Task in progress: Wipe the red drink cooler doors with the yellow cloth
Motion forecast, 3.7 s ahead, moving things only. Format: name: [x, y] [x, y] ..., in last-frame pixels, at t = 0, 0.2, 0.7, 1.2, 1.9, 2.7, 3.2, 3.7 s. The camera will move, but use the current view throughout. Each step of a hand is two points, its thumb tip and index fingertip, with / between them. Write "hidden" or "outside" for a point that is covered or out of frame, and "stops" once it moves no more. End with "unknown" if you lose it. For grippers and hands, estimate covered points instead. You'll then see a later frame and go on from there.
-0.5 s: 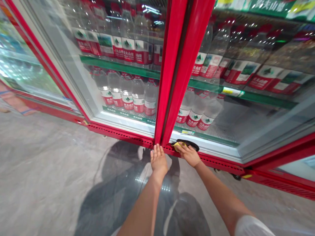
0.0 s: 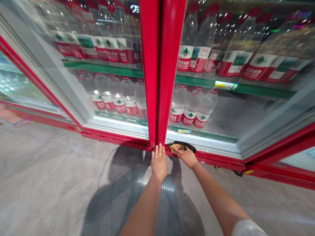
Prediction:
yellow and black cloth: [181, 147] [174, 144] [182, 145] [194, 146] [223, 151] [229, 151] [237, 152] [251, 154]
left hand: [160, 163]/[163, 147] [160, 161]/[163, 146] [166, 160]/[167, 145] [172, 155]/[180, 145] [186, 156]/[195, 149] [198, 155]/[212, 151] [202, 155]/[216, 152] [209, 155]/[222, 152]
right hand: [178, 154]/[169, 151] [171, 151]/[164, 146] [181, 153]/[172, 148] [192, 154]/[184, 149] [218, 157]/[209, 152] [227, 158]/[217, 153] [232, 159]/[224, 153] [249, 159]/[239, 151]

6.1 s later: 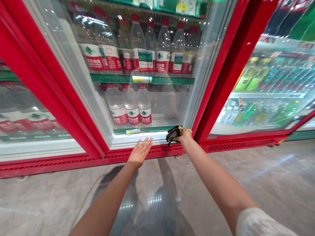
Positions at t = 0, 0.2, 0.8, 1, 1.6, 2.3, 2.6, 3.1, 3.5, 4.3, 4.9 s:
yellow and black cloth: hidden [184, 125] [196, 123] [187, 140] [181, 134] [164, 135] [166, 135] [164, 138] [154, 144] [144, 133] [129, 140]
left hand: [144, 152]/[153, 143] [142, 152]/[152, 142] [147, 150]/[156, 141] [149, 151]/[159, 143] [144, 149]/[153, 139] [135, 153]/[144, 142] [132, 153]/[142, 142] [123, 156]/[132, 144] [122, 156]/[129, 144] [114, 162]/[121, 147] [110, 165]/[116, 150]

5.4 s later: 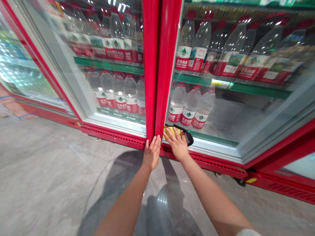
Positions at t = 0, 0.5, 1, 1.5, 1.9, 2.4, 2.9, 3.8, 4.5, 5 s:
yellow and black cloth: [177, 134] [172, 136] [173, 141] [167, 130] [166, 139] [166, 132] [173, 130] [181, 124] [191, 137] [204, 137]
left hand: [156, 151]/[161, 138] [152, 152]/[159, 139] [152, 153]/[158, 139] [148, 152]/[151, 137] [148, 152]/[151, 136] [149, 148]/[150, 133] [152, 147]/[154, 131] [157, 146]/[161, 131] [165, 145]/[171, 130] [177, 142]/[185, 128]
right hand: [171, 141]/[164, 134] [167, 142]/[159, 135] [168, 146]/[161, 142] [162, 139]/[153, 134] [162, 146]/[154, 144] [160, 140]/[152, 134] [167, 138]/[160, 130] [174, 133]/[167, 124] [186, 144]/[179, 138] [201, 143]/[191, 137]

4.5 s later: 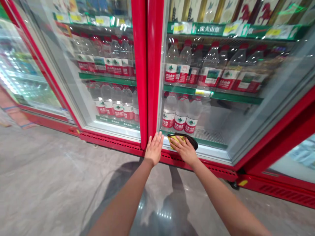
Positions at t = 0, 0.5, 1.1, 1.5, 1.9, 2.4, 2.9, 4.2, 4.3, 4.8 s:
yellow and black cloth: [182, 142] [194, 141] [216, 137] [220, 143] [223, 147] [231, 146] [252, 137] [254, 135] [260, 129] [250, 123]
left hand: [158, 149]/[163, 135] [169, 146]/[176, 133] [179, 146]/[185, 133] [188, 147]/[197, 135] [194, 149]/[203, 138] [200, 151]/[211, 142] [202, 150]/[214, 142] [208, 142]/[219, 133] [207, 141]/[218, 132] [203, 139]/[215, 128]
right hand: [177, 148]/[171, 142] [191, 147]/[182, 142] [209, 143]/[200, 137] [215, 148]/[205, 142] [220, 152]/[210, 146] [227, 150]/[217, 142] [245, 144]/[246, 132] [243, 142]/[251, 128] [243, 136]/[256, 123] [234, 130]/[241, 117]

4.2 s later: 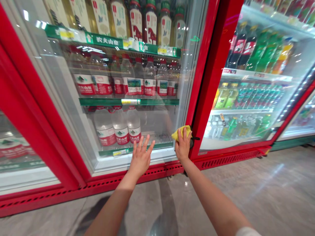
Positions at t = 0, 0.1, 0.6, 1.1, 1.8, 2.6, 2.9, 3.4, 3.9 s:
yellow and black cloth: [183, 134] [183, 128] [175, 126] [172, 128] [151, 142] [149, 136] [139, 147] [121, 144] [106, 139]
left hand: [148, 154]/[155, 141] [147, 153]/[154, 141] [143, 153]/[149, 139] [131, 155]/[137, 140] [121, 161]/[125, 145] [106, 167]/[111, 151] [102, 173]/[107, 155] [100, 170]/[100, 153] [90, 170]/[92, 154]
right hand: [178, 142]/[179, 129] [176, 136]/[179, 124] [167, 135]/[168, 123] [164, 136]/[164, 124] [145, 152]/[137, 144] [140, 145]/[133, 137] [134, 154]/[122, 149] [116, 151]/[103, 149] [100, 148]/[85, 146]

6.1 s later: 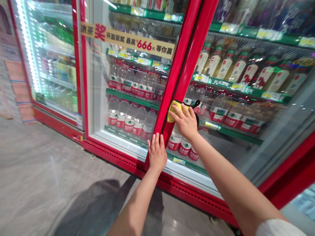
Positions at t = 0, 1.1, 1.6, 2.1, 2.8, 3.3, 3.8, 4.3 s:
yellow and black cloth: [181, 113] [195, 116] [203, 128] [213, 141] [217, 142] [231, 144] [258, 147] [275, 153]
left hand: [163, 149]/[161, 135] [171, 147]/[171, 132] [173, 147]/[174, 133] [182, 151]/[185, 136] [193, 155]/[198, 141] [205, 157]/[214, 143] [216, 160]/[226, 147] [226, 163]/[234, 150]
right hand: [175, 120]/[169, 113] [186, 125]/[181, 117] [197, 136]/[190, 127] [206, 148]/[199, 137] [212, 150]/[205, 139] [226, 154]/[222, 139] [250, 155]/[247, 143] [262, 163]/[266, 149]

